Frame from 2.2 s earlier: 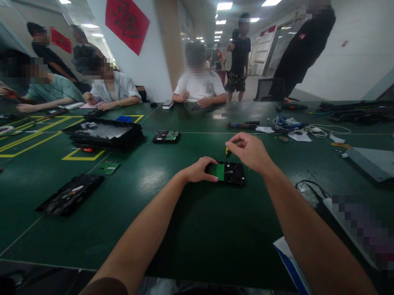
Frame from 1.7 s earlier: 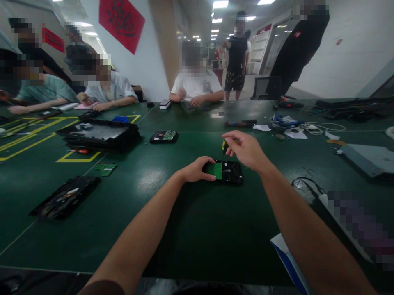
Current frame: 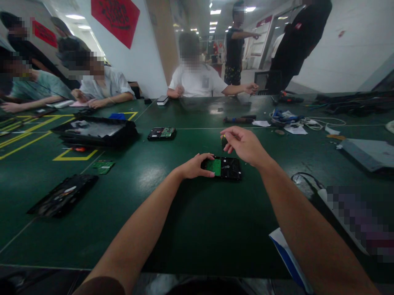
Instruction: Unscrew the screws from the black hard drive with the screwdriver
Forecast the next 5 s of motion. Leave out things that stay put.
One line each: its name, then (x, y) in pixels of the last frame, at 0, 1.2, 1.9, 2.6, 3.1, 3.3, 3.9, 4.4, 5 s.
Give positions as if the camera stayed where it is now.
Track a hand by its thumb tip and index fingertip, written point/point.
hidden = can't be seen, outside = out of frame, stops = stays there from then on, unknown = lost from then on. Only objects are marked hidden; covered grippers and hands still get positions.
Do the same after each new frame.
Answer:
right hand: (225, 133)/(220, 135) (226, 135)/(226, 133) stops

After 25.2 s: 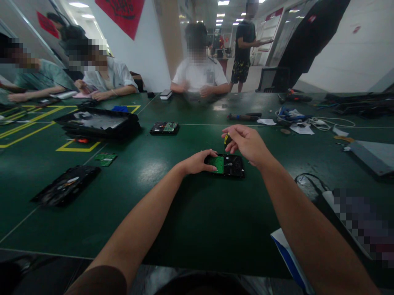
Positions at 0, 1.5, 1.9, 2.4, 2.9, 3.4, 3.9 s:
right hand: (228, 128)/(223, 132) (228, 129)/(223, 133) (227, 131)/(226, 135) (227, 131)/(231, 135) (229, 128)/(224, 132) (229, 127)/(226, 132) (227, 132)/(231, 134)

